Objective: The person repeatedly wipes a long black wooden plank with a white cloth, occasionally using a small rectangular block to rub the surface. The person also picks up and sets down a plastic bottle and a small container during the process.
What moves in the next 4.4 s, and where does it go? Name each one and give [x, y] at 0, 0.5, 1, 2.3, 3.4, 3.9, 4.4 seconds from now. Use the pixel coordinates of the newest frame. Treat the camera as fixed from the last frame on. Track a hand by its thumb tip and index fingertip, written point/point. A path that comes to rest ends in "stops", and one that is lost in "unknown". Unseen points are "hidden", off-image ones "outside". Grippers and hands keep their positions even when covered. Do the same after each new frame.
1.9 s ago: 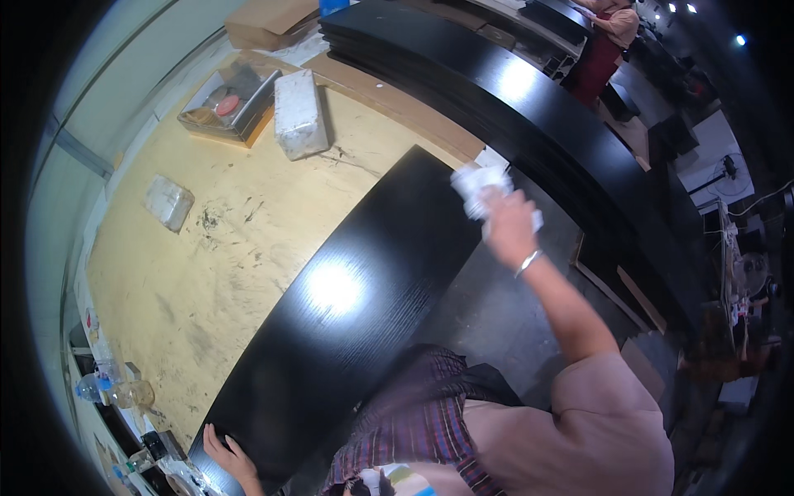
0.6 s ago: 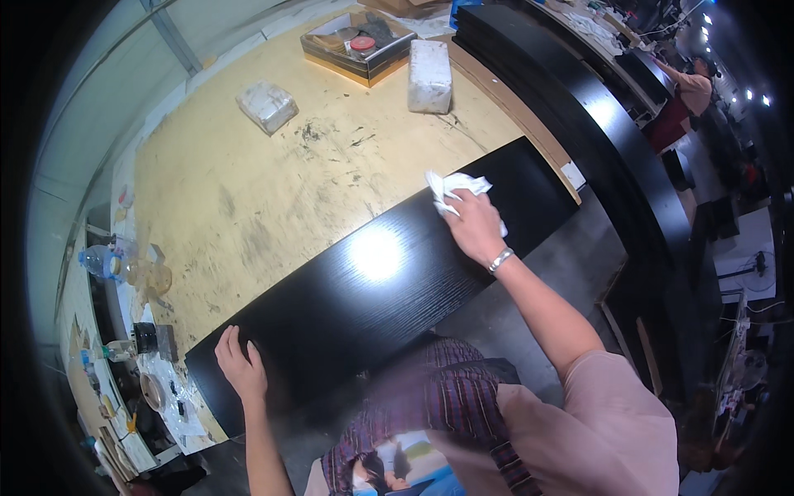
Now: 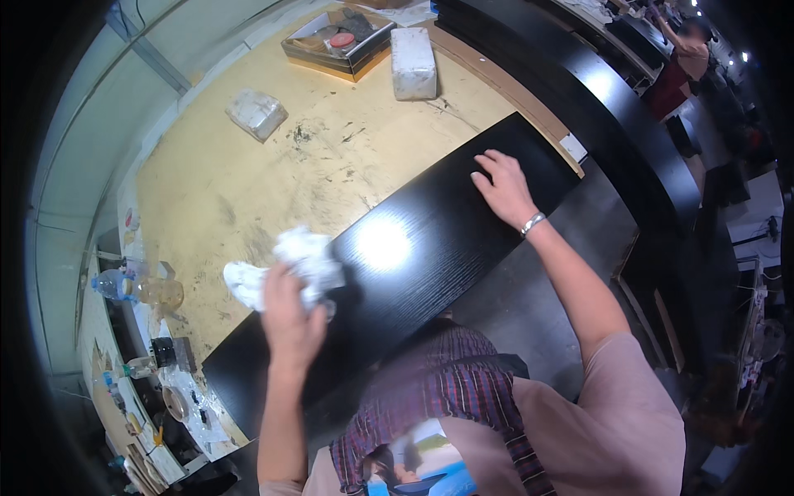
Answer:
white cloth: [288, 269] [391, 211] [379, 226] [294, 348] [278, 331] [314, 307] [297, 310]
left hand: [310, 301]/[301, 283] [414, 242]/[434, 216] [389, 259]/[412, 236] [262, 358]/[264, 356] [289, 412]/[282, 412] [305, 335]/[297, 328] [288, 369]/[284, 363]
right hand: [475, 176]/[479, 158] [472, 179]/[475, 156] [471, 177]/[475, 154] [320, 329]/[311, 314] [355, 211]/[344, 223] [342, 265]/[320, 254] [384, 276]/[382, 279]

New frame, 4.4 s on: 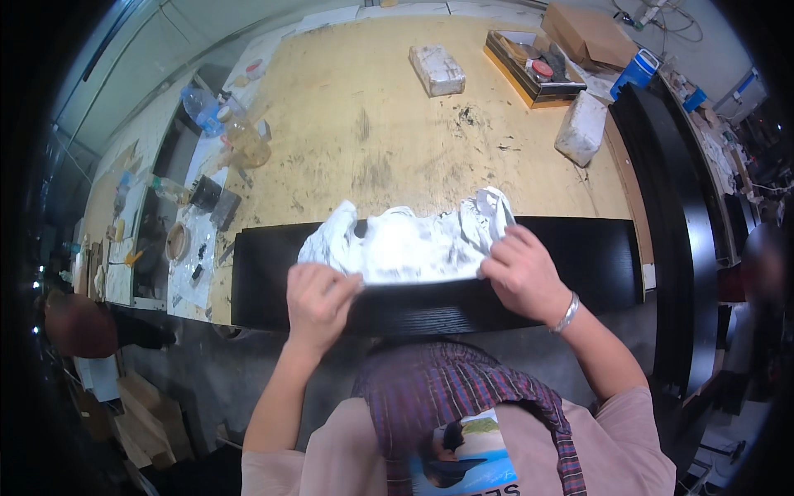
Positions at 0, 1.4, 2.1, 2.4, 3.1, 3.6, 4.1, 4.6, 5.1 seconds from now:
white cloth: [407, 246] [343, 298] [284, 279] [280, 257] [312, 255] [277, 275] [253, 279] [225, 280] [204, 322]
long black wooden plank: [440, 285] [440, 285] [440, 285] [440, 285] [440, 285] [440, 285] [440, 285] [421, 290] [410, 282]
white-capped bottle of yellowish liquid: [246, 140] [246, 140] [251, 136] [266, 161] [343, 136] [289, 169] [299, 151] stops
left hand: [352, 287]/[356, 280] [331, 291]/[330, 277] [263, 266]/[270, 250] [257, 233]/[263, 219] [284, 223]/[295, 208] [242, 262]/[251, 246] [295, 277]/[294, 249] [245, 245]/[245, 228] [233, 306]/[230, 301]
right hand: [495, 272]/[495, 273] [331, 217]/[327, 221] [240, 131]/[252, 121] [265, 167]/[264, 156] [317, 190]/[324, 183] [297, 173]/[295, 164] [310, 157]/[323, 140] [389, 221]/[400, 230] [381, 216]/[396, 229]

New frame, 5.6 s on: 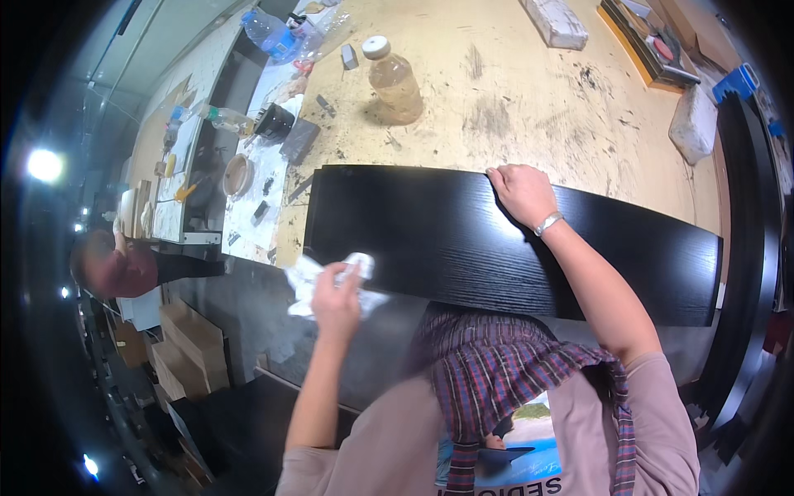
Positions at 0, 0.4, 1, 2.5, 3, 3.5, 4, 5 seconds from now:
white cloth: [325, 285] [340, 272] [321, 227] [464, 271] [611, 244] [629, 258] [653, 257] [666, 221]
long black wooden plank: [502, 243] [506, 243] [504, 247] [544, 238] [544, 238] [544, 238] [562, 226] [541, 226]
left hand: [371, 285]/[373, 268] [356, 237]/[357, 224] [344, 181]/[346, 170] [451, 213]/[459, 195] [631, 304]/[657, 281] [637, 312]/[658, 302] [652, 309]/[673, 305] [690, 247]/[701, 230]
right hand: [487, 171]/[500, 189] [484, 169]/[497, 188] [486, 173]/[498, 192] [562, 181]/[563, 173] [704, 286]/[712, 286] [699, 291]/[709, 287] [705, 301]/[702, 296] [701, 299]/[697, 295]

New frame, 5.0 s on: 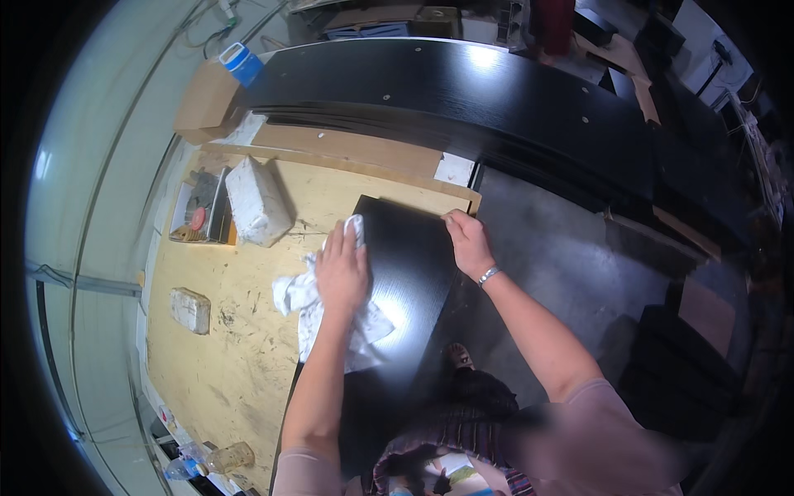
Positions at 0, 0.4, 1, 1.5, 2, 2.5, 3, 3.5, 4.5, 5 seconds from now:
white cloth: [329, 301] [365, 359] [310, 441] [311, 449] [323, 482] outside outside outside outside outside
long black wooden plank: [378, 341] [380, 338] [391, 342] [393, 354] [393, 354] [389, 373] [368, 382] [400, 392] [387, 404] [365, 410]
left hand: [371, 249]/[356, 222] [430, 364]/[439, 331] [339, 414]/[321, 395] [313, 409]/[294, 398] [315, 450]/[297, 441] outside outside outside outside outside
right hand: [447, 218]/[444, 221] [452, 214]/[451, 219] [457, 208]/[456, 209] [403, 421]/[358, 408] [408, 399]/[381, 409] [387, 420]/[365, 425] [351, 439]/[334, 446] [415, 440]/[395, 446] [431, 406]/[406, 413] [424, 397]/[396, 406]

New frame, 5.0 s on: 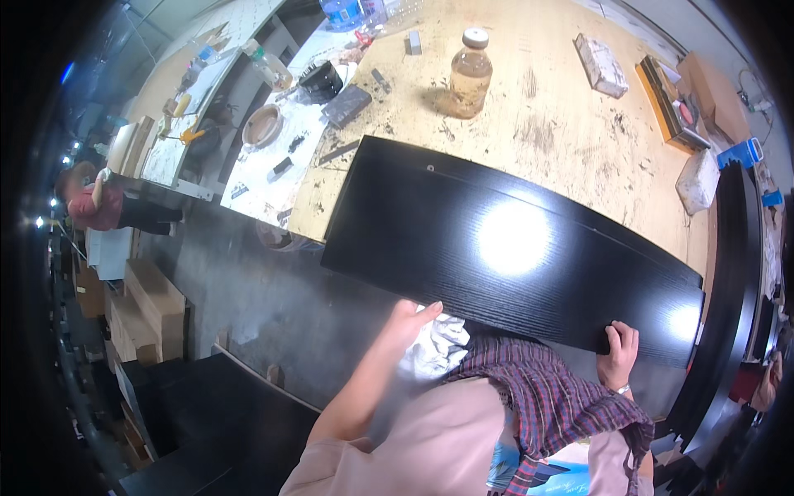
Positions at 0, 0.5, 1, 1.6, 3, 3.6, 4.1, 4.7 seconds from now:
white cloth: [437, 347] [435, 344] [393, 323] [382, 321] [551, 298] [562, 303] [563, 304] [602, 299]
long black wooden plank: [502, 254] [508, 252] [545, 267] [553, 269] [556, 249] [504, 245] stops
dark gray sanding sponge: [346, 105] [346, 105] [346, 105] [346, 105] [346, 105] [346, 113] [398, 237] [474, 287]
left hand: [439, 304]/[444, 300] [434, 295]/[439, 303] [389, 279]/[386, 290] [374, 275]/[374, 285] [547, 288]/[550, 263] [344, 132]/[330, 117] [413, 267]/[380, 236] [480, 319]/[456, 296]
right hand: [610, 345]/[609, 326] [609, 336]/[609, 318] [594, 326]/[600, 306] [587, 325]/[596, 302] [571, 309]/[574, 258] [582, 264]/[573, 238] [576, 259]/[563, 238] [599, 254]/[587, 238]

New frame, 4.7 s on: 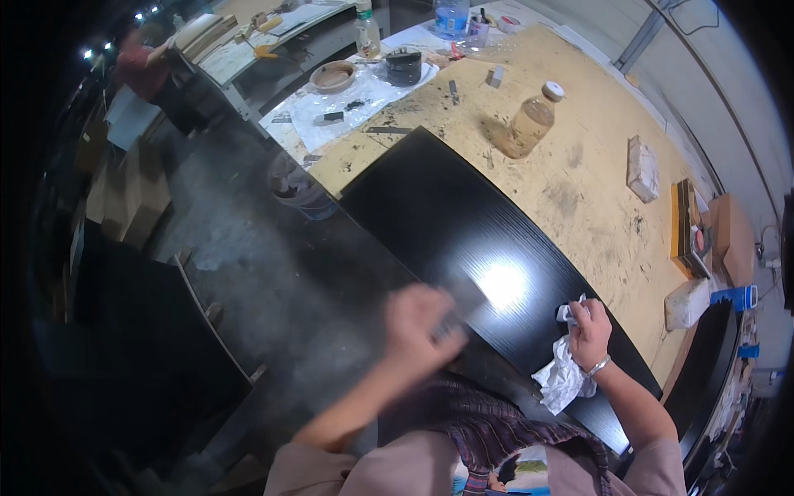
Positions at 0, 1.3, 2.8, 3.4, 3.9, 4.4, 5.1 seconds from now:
white cloth: [564, 368] [565, 371] [372, 266] [262, 225] [273, 212] [280, 210] [289, 193]
long black wooden plank: [496, 285] [483, 284] [486, 301] stops
dark gray sanding sponge: [457, 301] [484, 124] stops
small black and gray rectangular block: [330, 117] [326, 121] [447, 169] [367, 157] [403, 133] [454, 116] [437, 141]
left hand: [449, 332]/[438, 299] [314, 133]/[315, 118] [330, 261]/[336, 239] [231, 236]/[227, 226] [242, 209]/[253, 199] [250, 206]/[262, 196] [253, 182]/[263, 181]
right hand: [578, 327]/[573, 307] [574, 341]/[571, 318] [456, 202]/[456, 174] [383, 190]/[378, 168] [419, 162]/[410, 144] [456, 139]/[461, 127] [429, 164]/[440, 165]

